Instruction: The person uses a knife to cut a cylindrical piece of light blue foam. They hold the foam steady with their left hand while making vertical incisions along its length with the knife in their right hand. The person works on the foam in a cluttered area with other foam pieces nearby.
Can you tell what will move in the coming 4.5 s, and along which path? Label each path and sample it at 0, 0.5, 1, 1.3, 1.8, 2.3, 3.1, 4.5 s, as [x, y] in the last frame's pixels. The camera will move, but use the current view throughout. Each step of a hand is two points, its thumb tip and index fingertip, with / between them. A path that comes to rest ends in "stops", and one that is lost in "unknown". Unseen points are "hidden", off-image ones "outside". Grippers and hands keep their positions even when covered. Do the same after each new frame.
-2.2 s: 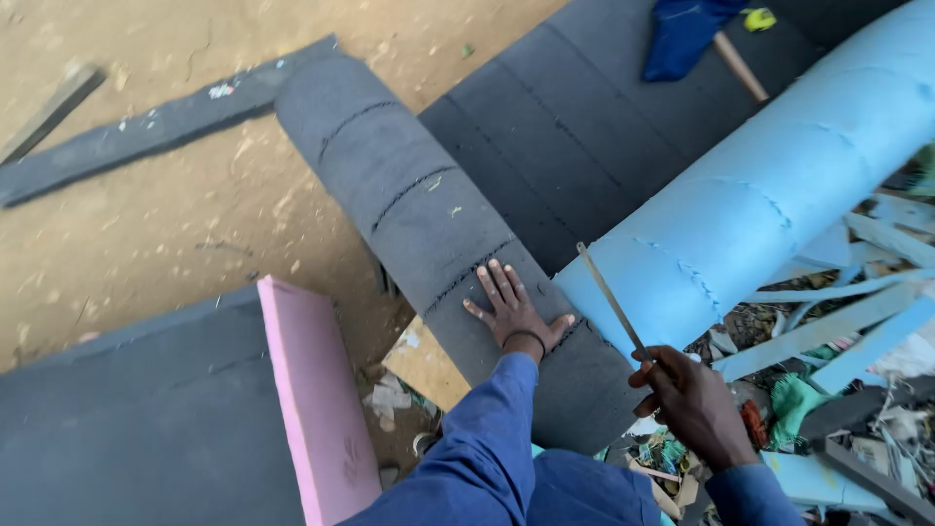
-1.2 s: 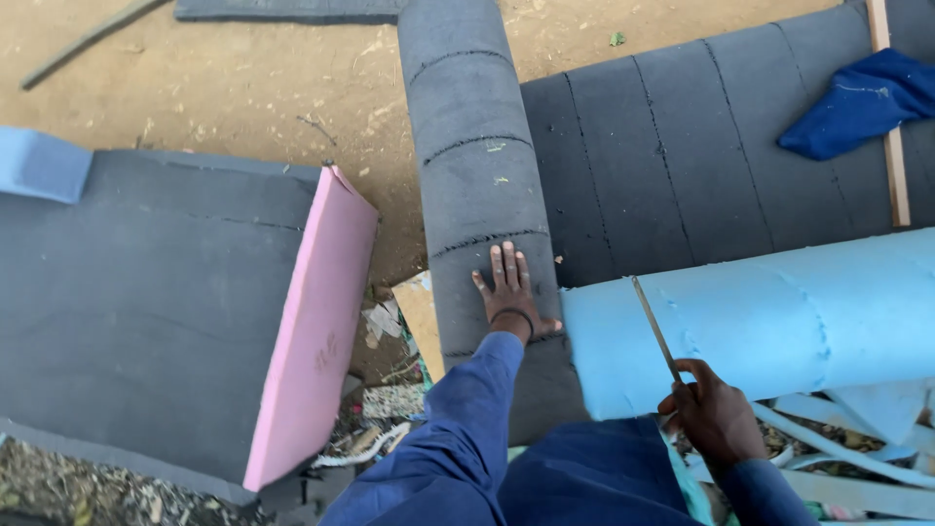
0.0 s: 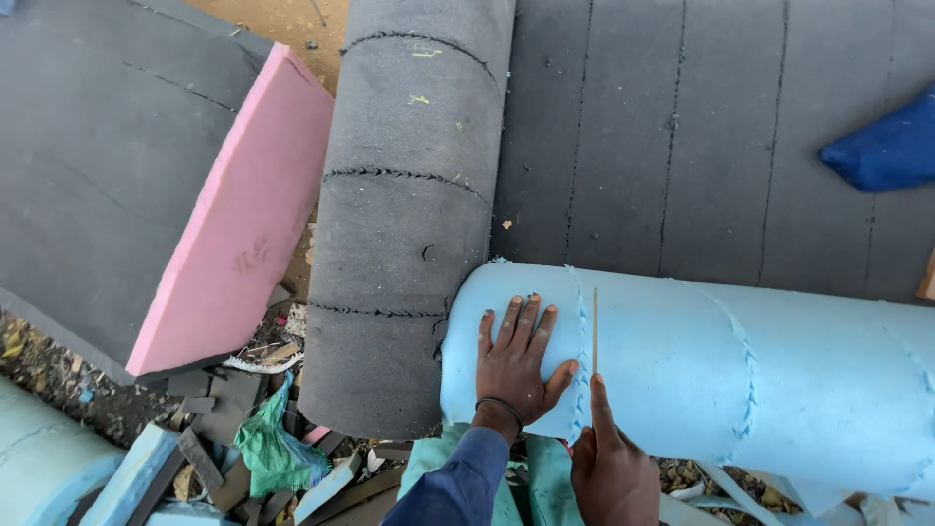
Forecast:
long knife with wrapped handle: [595, 358] [584, 358] [622, 276] [621, 288] [621, 292] [620, 296] [617, 293] [588, 283]
left hand: [575, 361]/[552, 308] [560, 352]/[539, 304] [559, 356]/[528, 297] [562, 353]/[530, 294] [568, 346]/[530, 293] [568, 342]/[528, 293] [569, 345]/[529, 294] [567, 275]/[556, 272]
right hand: [586, 434]/[598, 375] [584, 435]/[589, 376] [622, 324]/[624, 283] [624, 318]/[625, 279] [625, 313]/[623, 280] [624, 313]/[621, 282] [623, 318]/[619, 284] [595, 293]/[592, 275]

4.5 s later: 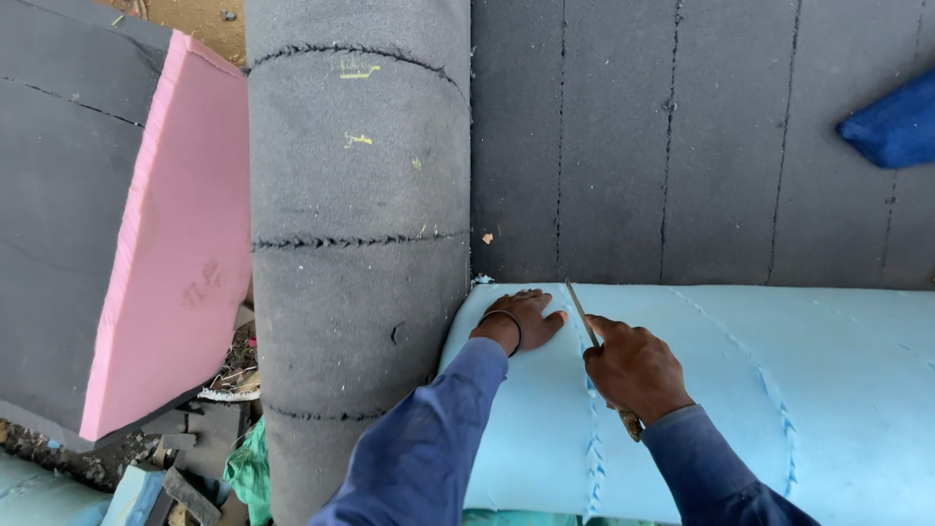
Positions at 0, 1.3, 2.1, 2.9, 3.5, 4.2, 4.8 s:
long knife with wrapped handle: [590, 333] [580, 301] [571, 301] [564, 290] [582, 297] [579, 286] [588, 293]
left hand: [563, 310]/[548, 296] [543, 278]/[541, 290] [546, 283]/[543, 284] [545, 286]/[547, 290] [571, 333]/[542, 308] stops
right hand: [601, 351]/[593, 318] [590, 316]/[579, 314] [579, 302]/[572, 303] [573, 295]/[579, 305] [578, 292]/[574, 300] [568, 290]/[571, 290] [567, 288]/[564, 298]

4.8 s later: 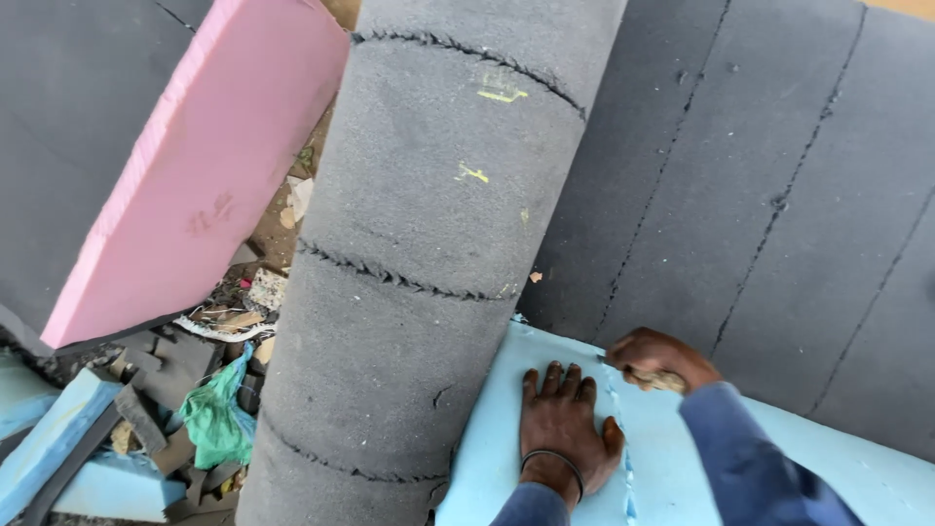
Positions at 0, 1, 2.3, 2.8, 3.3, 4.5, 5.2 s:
long knife with wrapped handle: [634, 374] [629, 397] [616, 375] [630, 368] [631, 364] [617, 395] [626, 410]
right hand: [613, 361]/[604, 368] [627, 392]/[622, 388] [606, 367]/[605, 370] [615, 360]/[597, 356] [610, 360]/[601, 362] [636, 406]/[638, 401] [641, 416]/[655, 429]

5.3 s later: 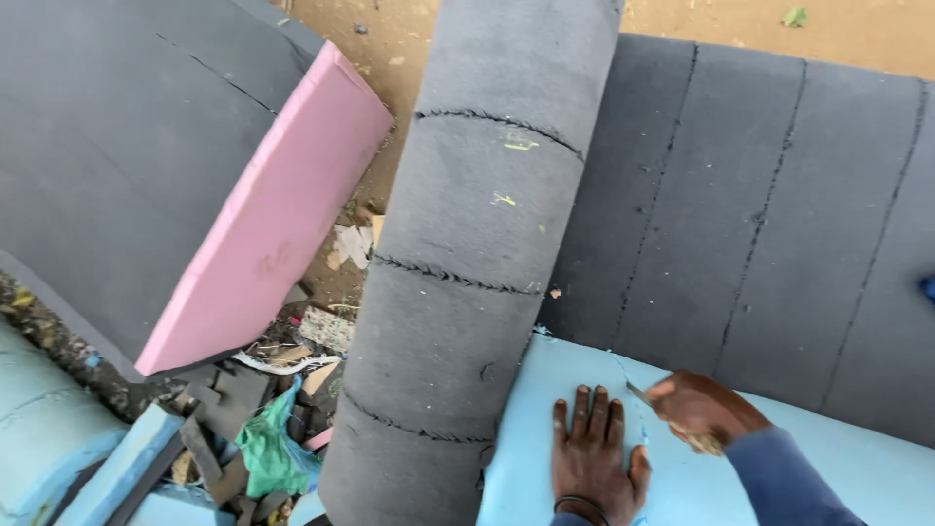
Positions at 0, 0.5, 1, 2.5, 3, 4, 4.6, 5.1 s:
long knife with wrapped handle: [643, 396] [645, 411] [649, 424] [651, 432] [654, 443] [663, 463] [653, 477] [663, 471]
left hand: [644, 447]/[616, 403] [641, 448]/[612, 402] [641, 452]/[614, 406] [634, 478]/[609, 428] [634, 484]/[610, 433] [635, 470]/[619, 417] [639, 466]/[618, 409] [638, 465]/[619, 409]
right hand: [653, 400]/[660, 416] [661, 422]/[650, 443] [666, 437]/[650, 441] [667, 440]/[655, 430] [655, 452]/[657, 430] [678, 476]/[664, 476] [665, 492]/[647, 479] [672, 479]/[649, 468]

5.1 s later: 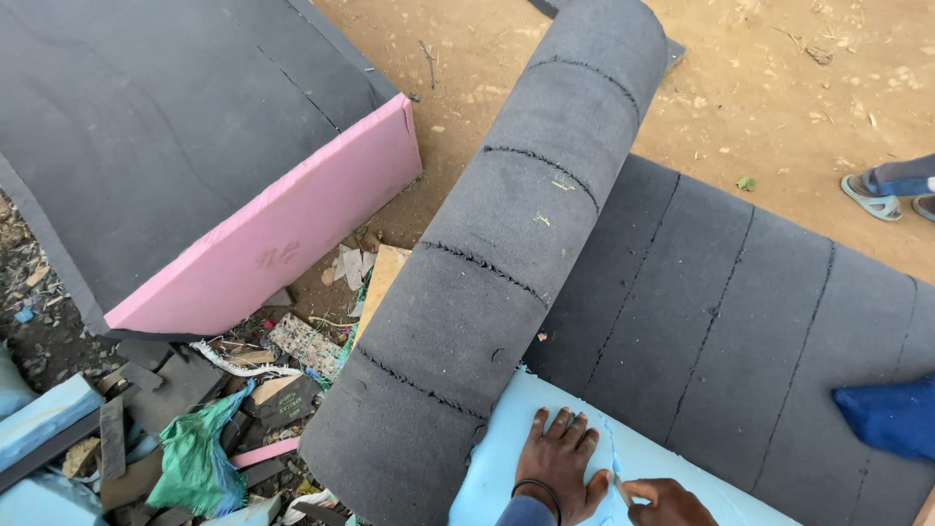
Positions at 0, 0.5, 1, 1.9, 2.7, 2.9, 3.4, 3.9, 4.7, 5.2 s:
long knife with wrapped handle: [625, 495] [627, 502] [627, 524] outside outside outside outside outside outside outside
left hand: [611, 469]/[595, 429] [609, 473]/[596, 430] [610, 474]/[595, 433] [605, 487]/[588, 428] [604, 504]/[581, 443] [603, 504]/[581, 443] [601, 503]/[579, 437] [600, 506]/[579, 437] outside/[583, 485] outside/[583, 487]
right hand: [634, 501]/[612, 495] [637, 520]/[612, 515] outside/[623, 513] outside outside outside/[606, 522] outside outside outside outside

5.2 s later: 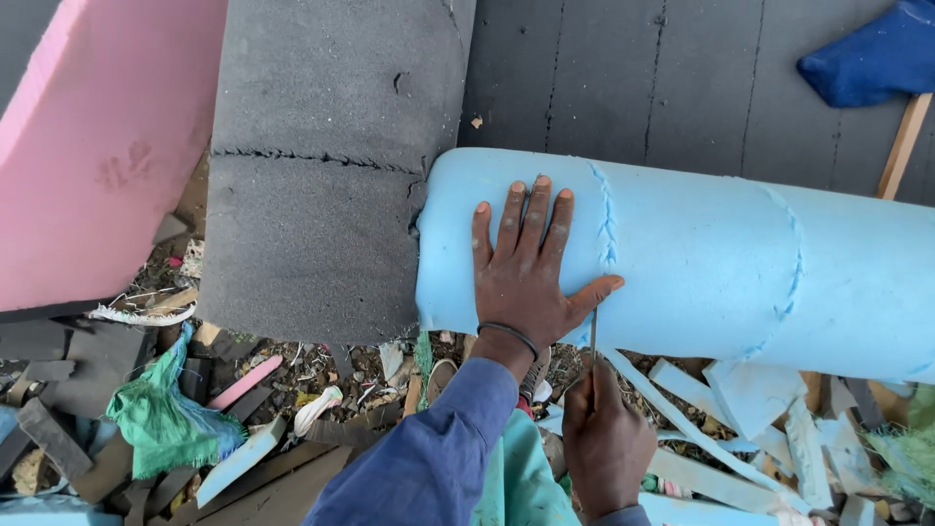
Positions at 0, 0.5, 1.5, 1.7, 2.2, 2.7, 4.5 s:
long knife with wrapped handle: [593, 348] [588, 346] [575, 394] [577, 374] [571, 378] [572, 359] [610, 345]
left hand: [622, 281]/[568, 193] [620, 280]/[564, 191] [622, 278]/[567, 192] [621, 276]/[566, 192] [621, 277]/[567, 194] [618, 278]/[566, 198] [597, 226]/[591, 189]
right hand: [590, 379]/[587, 370] [583, 365]/[579, 372] [566, 429]/[565, 438] [569, 394]/[567, 394] [563, 403]/[558, 403] [567, 363]/[563, 375] [586, 421]/[625, 356]

